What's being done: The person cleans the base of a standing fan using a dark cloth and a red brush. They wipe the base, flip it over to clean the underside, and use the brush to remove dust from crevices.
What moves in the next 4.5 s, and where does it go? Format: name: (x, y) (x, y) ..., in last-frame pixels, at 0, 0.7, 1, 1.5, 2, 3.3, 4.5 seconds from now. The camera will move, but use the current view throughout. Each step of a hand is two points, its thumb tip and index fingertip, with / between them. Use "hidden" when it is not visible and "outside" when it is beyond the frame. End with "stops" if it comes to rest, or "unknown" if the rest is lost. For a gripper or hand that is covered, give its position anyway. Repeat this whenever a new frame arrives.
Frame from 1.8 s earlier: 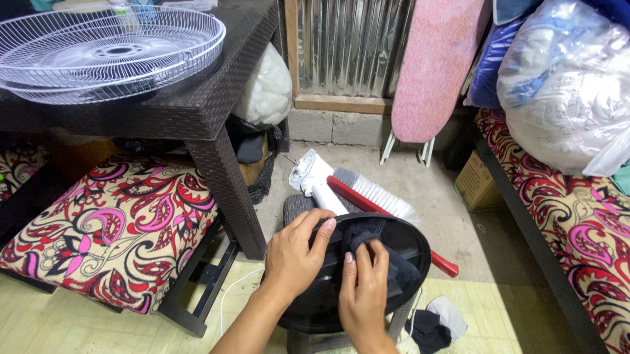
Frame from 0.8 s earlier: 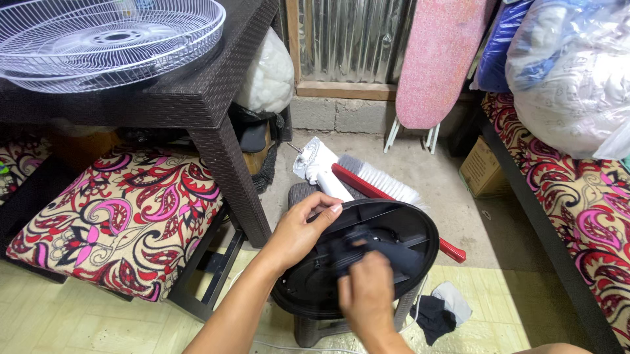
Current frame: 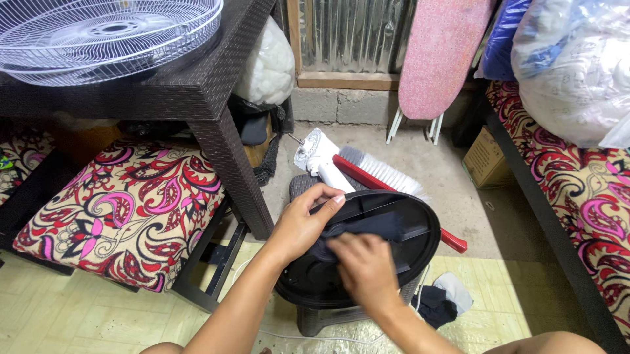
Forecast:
standing fan with black oval base: (354, 246) (354, 252) (356, 249) (356, 256) (357, 256) (356, 250) (369, 246)
dark wiping cloth: (362, 234) (401, 231) (396, 225) (396, 232) (398, 258) (304, 261) (310, 264)
left hand: (340, 201)/(341, 197) (342, 201)/(339, 198) (343, 200)/(342, 198) (353, 207)/(359, 203) (352, 209)/(357, 205) (322, 210)/(335, 214) (317, 213)/(327, 213)
right hand: (343, 268)/(333, 244) (396, 242)/(393, 225) (374, 242)/(377, 234) (385, 249)/(388, 244) (384, 275)/(387, 264) (299, 285)/(291, 264) (297, 295)/(287, 271)

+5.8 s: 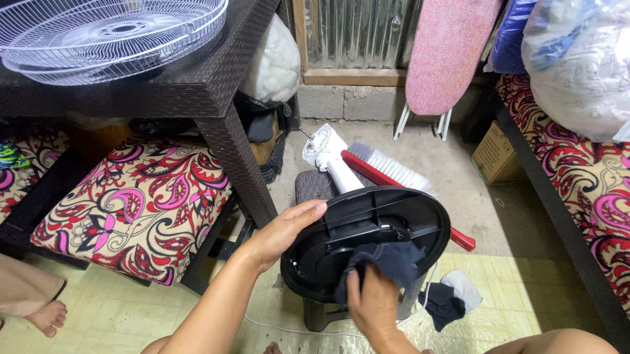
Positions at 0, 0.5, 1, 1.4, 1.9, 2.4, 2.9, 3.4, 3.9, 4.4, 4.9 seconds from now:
dark wiping cloth: (384, 264) (361, 266) (326, 281) (323, 280) (315, 294) (329, 285) (370, 279) (366, 273) (363, 272) (373, 267) (415, 259)
right hand: (352, 270)/(362, 263) (336, 291)/(338, 269) (294, 305)/(305, 278) (292, 309)/(294, 290) (292, 321)/(292, 294) (308, 309)/(315, 285) (333, 296)/(353, 276) (338, 291)/(354, 274) (332, 285)/(346, 272) (342, 267)/(351, 277) (395, 259)/(405, 252)

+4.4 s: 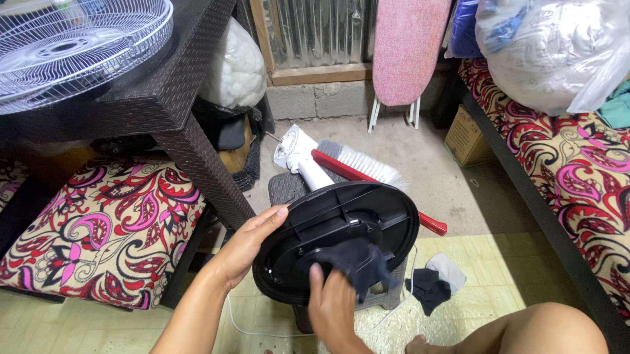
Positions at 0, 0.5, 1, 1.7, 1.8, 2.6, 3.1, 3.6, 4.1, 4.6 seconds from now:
standing fan with black oval base: (337, 236) (336, 238) (334, 239) (335, 240) (336, 240) (333, 244) (336, 246) (341, 247) stops
dark wiping cloth: (351, 264) (392, 251) (395, 272) (406, 262) (411, 251) (399, 251) (375, 275) (375, 281) stops
left hand: (283, 211)/(300, 209) (280, 210)/(299, 209) (275, 212)/(293, 209) (273, 213)/(290, 209) (272, 213)/(289, 211) (275, 213)/(288, 210) (287, 210)/(301, 210) (297, 207)/(296, 209) (310, 204)/(302, 210) (309, 202)/(301, 209)
right hand: (320, 267)/(331, 275) (372, 253)/(383, 245) (366, 275)/(379, 274) (375, 273)/(391, 279) (374, 264)/(390, 270) (387, 275)/(389, 272) (351, 296)/(360, 293) (349, 302)/(362, 295) (363, 297)/(365, 281) (364, 306)/(370, 280)

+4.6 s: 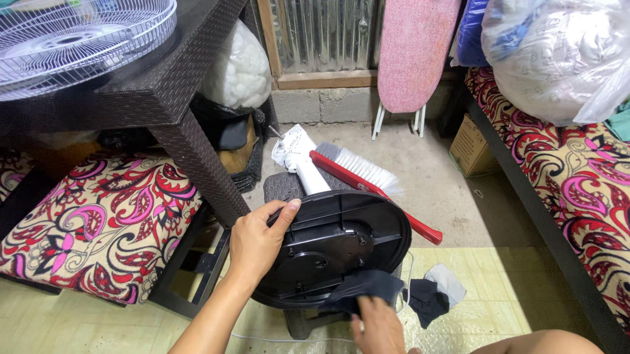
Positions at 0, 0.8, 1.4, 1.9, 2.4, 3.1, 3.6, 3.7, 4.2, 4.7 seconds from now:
dark wiping cloth: (364, 290) (399, 261) (371, 292) (374, 289) (359, 293) (375, 286) (361, 295) (353, 297) (355, 281) (349, 285)
right hand: (354, 316)/(362, 290) (392, 285)/(399, 273) (361, 319)/(371, 296) (356, 326)/(364, 302) (342, 316)/(349, 296) (380, 281)/(383, 277) (367, 292)/(374, 274) (363, 298)/(362, 280) (365, 284)/(367, 267) (330, 313)/(325, 285)

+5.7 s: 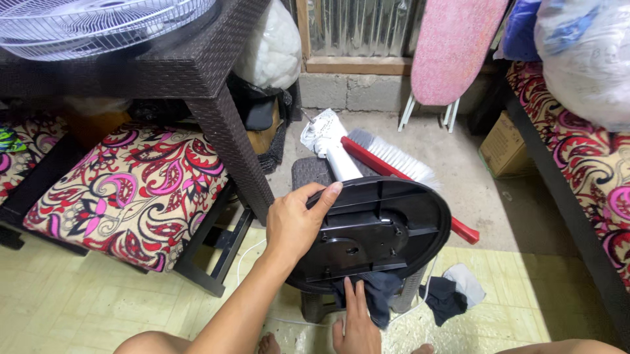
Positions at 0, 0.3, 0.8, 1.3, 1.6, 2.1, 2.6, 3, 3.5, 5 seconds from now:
dark wiping cloth: (374, 292) (366, 293) (347, 294) (335, 302) (334, 297) (333, 294) (296, 288) (315, 292) (318, 298) (276, 266)
left hand: (338, 186)/(326, 193) (338, 189)/(327, 195) (341, 188)/(328, 194) (343, 189)/(329, 197) (341, 190)/(328, 197) (341, 191)/(328, 199) (336, 189)/(334, 206) (333, 190)/(337, 206) (330, 192)/(333, 208) (277, 222)/(295, 208)
right hand: (340, 325)/(350, 278) (346, 327)/(342, 289) (339, 310)/(339, 286) (326, 331)/(320, 298) (323, 336)/(316, 295) (321, 325)/(314, 283) (278, 318)/(277, 278) (297, 321)/(289, 284) (305, 328)/(295, 292) (268, 287)/(283, 240)

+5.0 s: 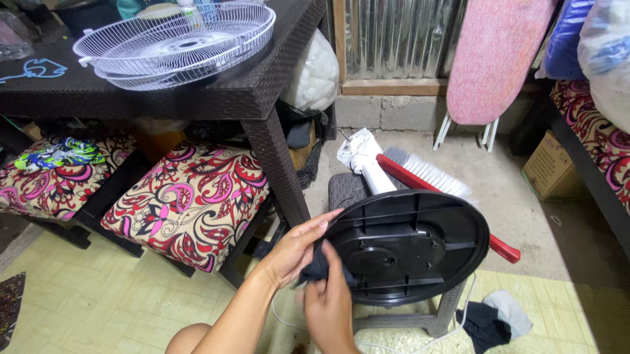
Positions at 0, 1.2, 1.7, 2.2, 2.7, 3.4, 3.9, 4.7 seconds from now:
dark wiping cloth: (320, 266) (356, 282) (394, 260) (366, 261) (338, 260) (400, 298) (543, 287) (533, 268)
red brush with white bristles: (433, 182) (433, 182) (433, 182) (433, 182) (433, 182) (433, 182) (433, 182) (449, 188)
left hand: (322, 226)/(337, 215) (330, 224)/(343, 217) (333, 224)/(346, 217) (331, 224)/(344, 217) (331, 224)/(343, 217) (332, 226)/(344, 220) (354, 205)/(349, 225) (376, 189)/(358, 209)
right hand: (313, 285)/(326, 244) (340, 311)/(341, 280) (360, 280)/(401, 259) (336, 290)/(360, 258) (319, 304)/(327, 272) (411, 318)/(404, 298) (515, 229)/(510, 225) (477, 233)/(481, 235)

